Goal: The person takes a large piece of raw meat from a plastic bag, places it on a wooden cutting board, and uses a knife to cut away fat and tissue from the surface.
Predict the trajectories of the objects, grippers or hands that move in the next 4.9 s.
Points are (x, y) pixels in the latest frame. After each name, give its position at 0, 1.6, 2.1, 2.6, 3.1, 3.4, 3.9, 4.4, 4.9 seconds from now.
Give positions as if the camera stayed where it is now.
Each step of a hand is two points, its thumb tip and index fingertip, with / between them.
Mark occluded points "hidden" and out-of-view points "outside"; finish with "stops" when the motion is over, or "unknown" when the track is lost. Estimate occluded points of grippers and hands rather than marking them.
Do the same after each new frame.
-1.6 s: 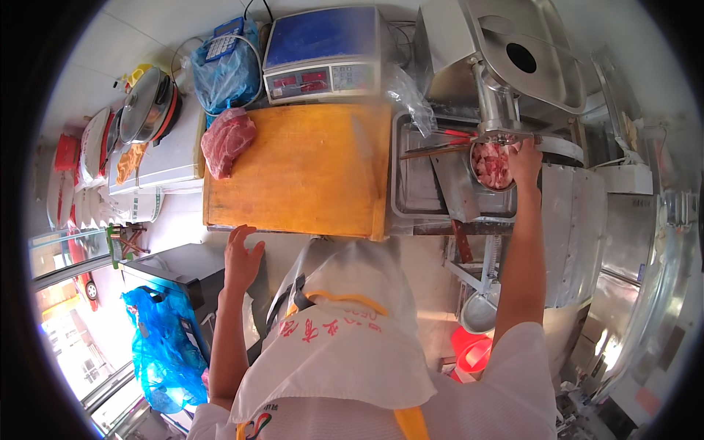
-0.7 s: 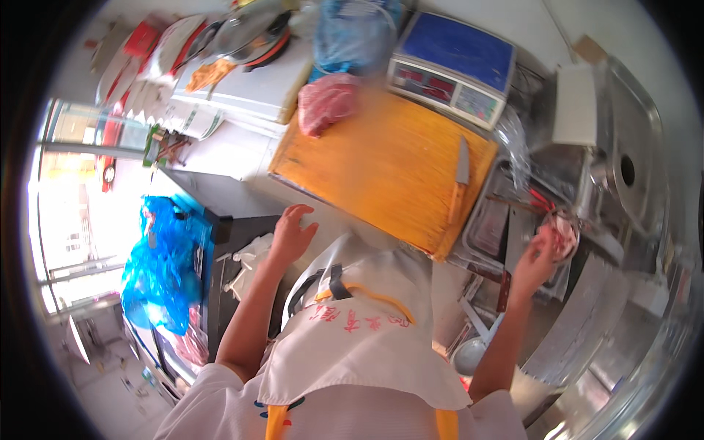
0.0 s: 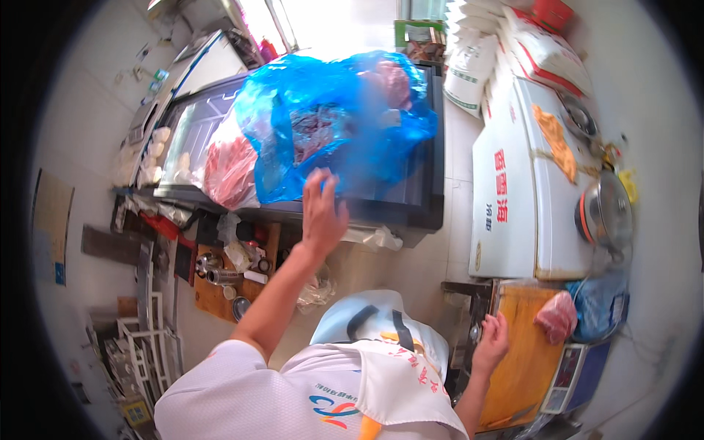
large piece of raw meat: (319, 132) (319, 132) (306, 143) (278, 113) (269, 99) (273, 92) (255, 74) (269, 49) (313, 21)
large blue plastic bag: (303, 126) (324, 151) (313, 143) (306, 128) (298, 122) (308, 117) (323, 162) (347, 189) (318, 186)
left hand: (343, 207)/(340, 182) (336, 168)/(339, 158) (290, 135)/(293, 130) (295, 110)/(291, 98) (306, 113)/(310, 119) (312, 104)/(299, 93) (288, 133)/(287, 127) (341, 171)/(347, 167) (248, 171)/(251, 168)
right hand: (492, 323)/(497, 313) (353, 153)/(356, 148) (344, 138)/(346, 134) (332, 135)/(330, 132) (325, 125)/(322, 131) (332, 134)/(324, 133) (326, 113)/(330, 101) (344, 62)/(353, 57) (411, 20)/(417, 16)

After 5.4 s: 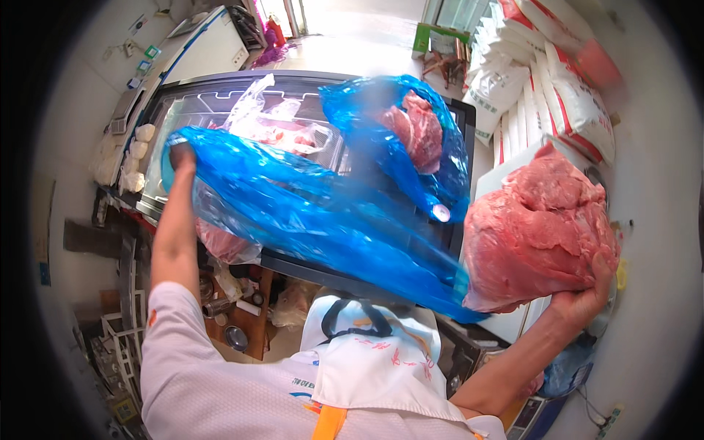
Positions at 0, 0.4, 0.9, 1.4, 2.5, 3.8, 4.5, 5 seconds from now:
large piece of raw meat: (537, 233) (575, 305) (547, 423) outside (495, 431) (487, 423) (487, 428) (486, 422)
large blue plastic bag: (319, 214) (326, 214) (341, 216) stops
small chunk of raw meat: (532, 384) (532, 384) (532, 384) (532, 384) (525, 392) (343, 230) (333, 211) (358, 210)
left hand: (187, 139)/(188, 144) (277, 103)/(277, 98) (444, 308)/(449, 305) (489, 408)/(500, 395) (529, 394)/(536, 382) (331, 224)/(330, 214) (313, 208)/(309, 208) (358, 186)/(359, 183)
right hand: (603, 254)/(609, 235) (580, 322)/(593, 315) (531, 425)/(549, 422) outside outside (489, 434)/(484, 430) (492, 439)/(487, 437) (495, 427)/(491, 422)

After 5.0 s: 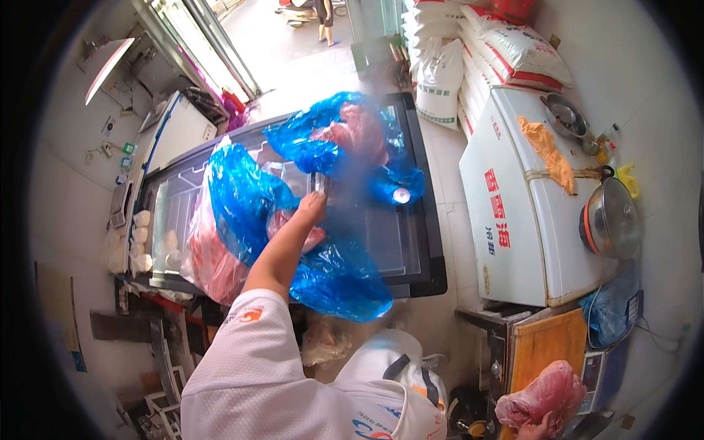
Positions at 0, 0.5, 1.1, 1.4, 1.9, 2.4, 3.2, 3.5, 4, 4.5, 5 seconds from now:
large piece of raw meat: (542, 397) (545, 400) (547, 401) (547, 409) (548, 404) (552, 402) (558, 364) (553, 370) (559, 377) (559, 376) (568, 388)
left hand: (322, 207)/(323, 204) (322, 202)/(324, 203) (369, 185)/(381, 177) (488, 346)/(501, 336) (533, 387)/(528, 381) (527, 398)/(529, 387) (550, 316)/(550, 317) (539, 333)/(540, 333) (548, 336)/(544, 335) (530, 360)/(530, 356) (551, 395)/(571, 386)
right hand: (555, 399)/(550, 396) (564, 391)/(560, 387) (546, 410)/(547, 416) (547, 410)/(549, 413) (561, 426)/(560, 431) (560, 419)/(562, 414) (553, 401)/(551, 397) (547, 412)/(547, 408) (545, 411)/(559, 414) (557, 403)/(572, 400) (526, 432)/(531, 435)

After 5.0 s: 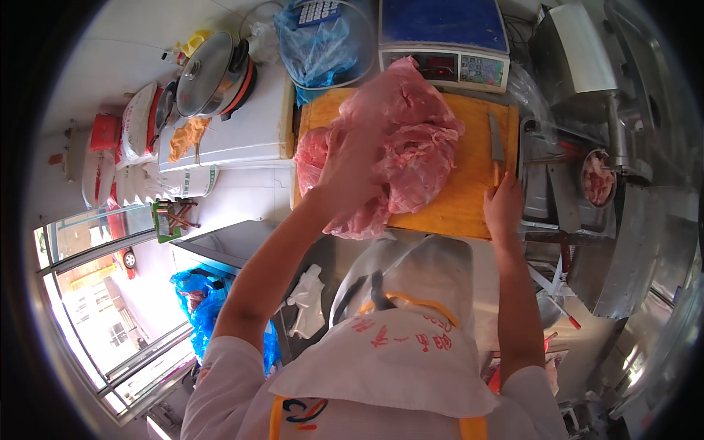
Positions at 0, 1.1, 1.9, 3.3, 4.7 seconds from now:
large piece of raw meat: (383, 148) (375, 151) (373, 151) (364, 157) (363, 160)
pointed knife with wooden handle: (497, 156) (433, 203) (434, 201) (382, 222) (370, 208)
left hand: (381, 183)/(383, 142) (361, 156)/(364, 150) (370, 175)/(370, 158) (354, 170)/(357, 169) (331, 175)/(338, 175)
right hand: (493, 185)/(505, 174) (426, 238)/(431, 237) (423, 237)/(429, 234) (378, 250)/(390, 248) (374, 240)/(376, 227)

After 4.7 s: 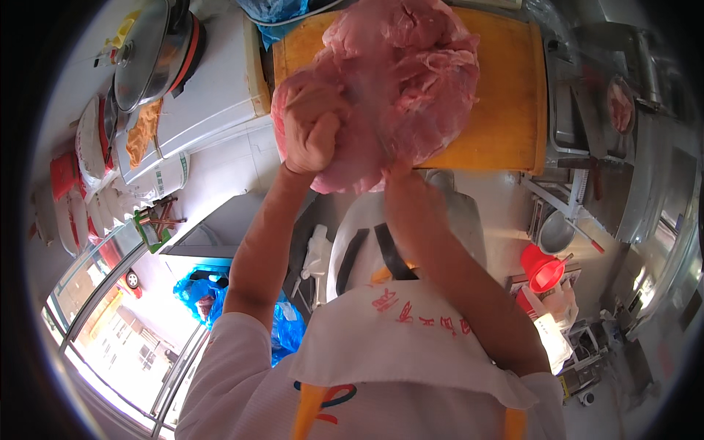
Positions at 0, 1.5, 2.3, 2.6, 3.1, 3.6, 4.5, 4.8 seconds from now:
large piece of raw meat: (377, 93) (395, 84) (425, 85) (415, 83) (402, 86) (401, 84) (458, 76) (433, 75)
pointed knife with wooden handle: (387, 154) (549, 85) (537, 86) (535, 77) (579, 122) (563, 142) (567, 140) (558, 135)
left hand: (336, 122)/(344, 120) (451, 135)/(440, 97) (490, 120)/(480, 69) (487, 120)/(492, 77) (498, 153)/(507, 115) (492, 124)/(499, 92) (478, 69)/(479, 33) (401, 56)/(417, 31)
right hand: (401, 194)/(399, 176) (520, 112)/(539, 117) (541, 131)/(560, 115) (540, 120)/(552, 108) (572, 153)/(581, 148) (556, 168)/(557, 168) (562, 158)/(558, 158) (555, 156)/(551, 156)

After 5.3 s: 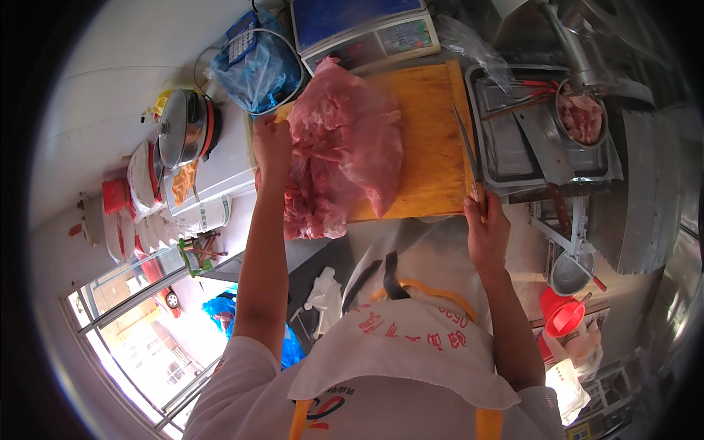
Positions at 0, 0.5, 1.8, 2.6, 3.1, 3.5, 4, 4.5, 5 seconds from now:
large piece of raw meat: (333, 148) (328, 149) (320, 151) (321, 158) (322, 156) (315, 160) (315, 161) (321, 158) (322, 160)
pointed knife with wooden handle: (472, 170) (464, 167) (370, 193) (368, 208) (371, 205) (378, 204) (420, 213) (450, 182) (461, 166)
left hand: (278, 126)/(273, 116) (363, 171)/(362, 154) (348, 177)/(345, 175) (346, 187)/(342, 188) (345, 194)/(337, 195) (335, 215)/(331, 209) (327, 200)/(336, 193) (416, 170)/(414, 168) (372, 210)/(363, 210)
right hand: (469, 199)/(474, 197) (460, 195)/(467, 196) (385, 218)/(392, 213) (376, 237)/(382, 229) (376, 235)/(384, 223) (390, 238)/(395, 230) (425, 248)/(425, 250) (454, 219)/(447, 222) (464, 199)/(460, 208)

